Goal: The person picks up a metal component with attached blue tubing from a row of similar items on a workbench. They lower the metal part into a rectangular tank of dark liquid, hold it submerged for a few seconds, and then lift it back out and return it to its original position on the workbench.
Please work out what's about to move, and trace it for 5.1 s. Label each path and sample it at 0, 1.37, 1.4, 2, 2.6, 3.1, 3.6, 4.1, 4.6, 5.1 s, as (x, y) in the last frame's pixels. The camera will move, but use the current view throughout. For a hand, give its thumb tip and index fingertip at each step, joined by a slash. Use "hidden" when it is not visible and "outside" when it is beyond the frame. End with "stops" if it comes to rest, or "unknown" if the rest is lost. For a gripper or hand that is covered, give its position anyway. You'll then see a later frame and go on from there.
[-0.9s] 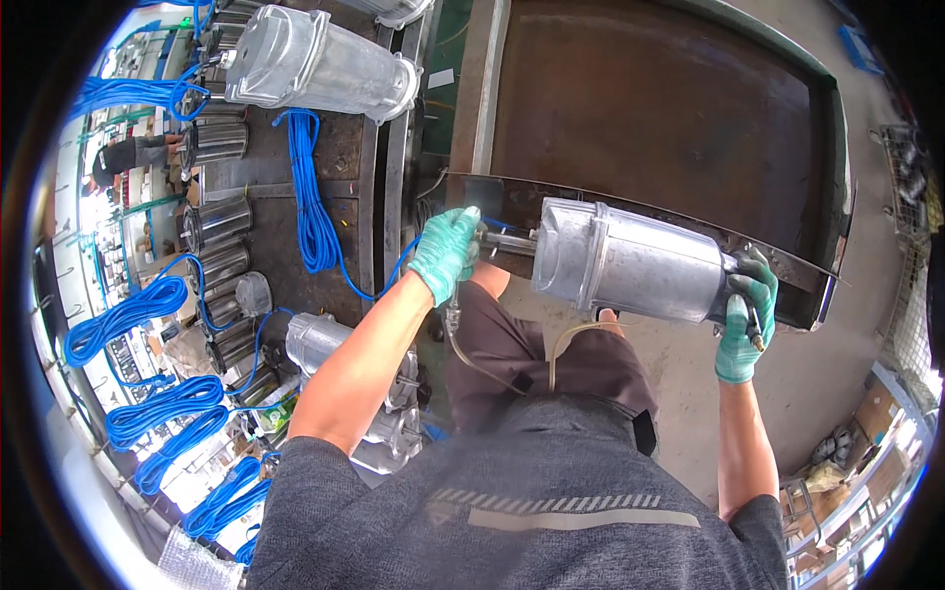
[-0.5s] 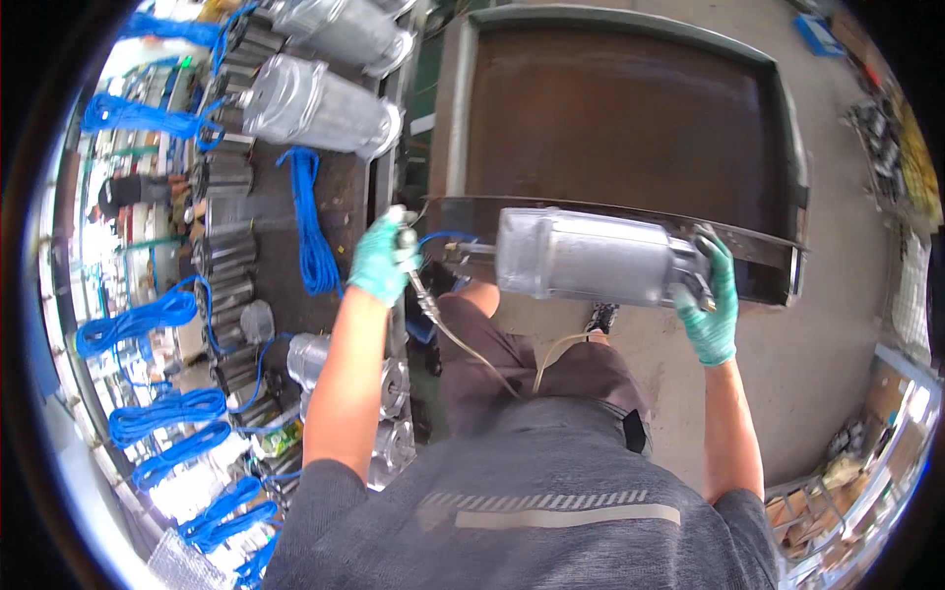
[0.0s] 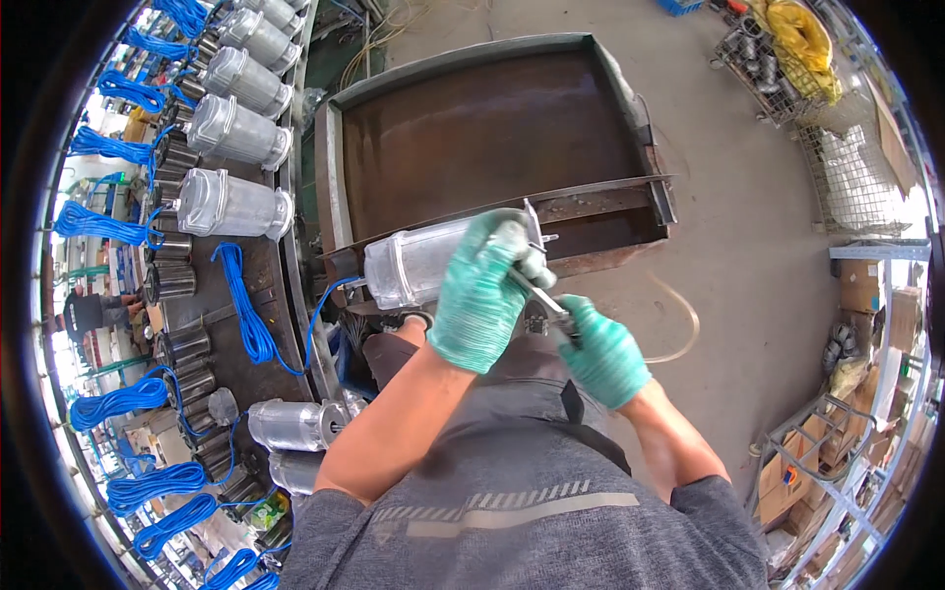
silver cylindrical pump housing with blue cable: (436, 263) (427, 261) (421, 260) (403, 163) (433, 170) (430, 168) (437, 164) (438, 163) (455, 167) (462, 166)
metal air nozzle with clear hose: (543, 299) (668, 224) stops
left hand: (505, 227)/(519, 216) (319, 325)/(318, 331) (316, 322)/(316, 330) (320, 233)/(320, 244) (373, 200)/(372, 211) (372, 205)/(370, 217) stops
right hand: (561, 338)/(566, 301) (534, 239)/(544, 229) (533, 232)/(542, 225) (540, 86)/(557, 92) (519, 131)/(532, 124) (530, 154)/(532, 141) (534, 153)/(536, 148) (527, 151)/(532, 146) (386, 271)/(418, 253) (389, 437)/(408, 406)

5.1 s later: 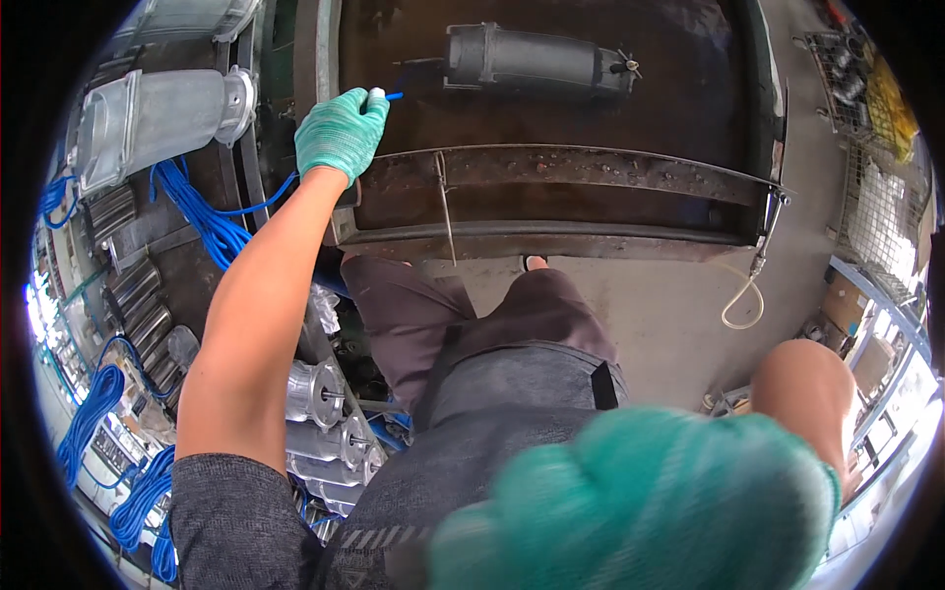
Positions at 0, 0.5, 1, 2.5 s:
right hand: (504, 578)/(528, 550) (503, 586)/(507, 565) (512, 585)/(499, 568) (723, 105)/(723, 131)

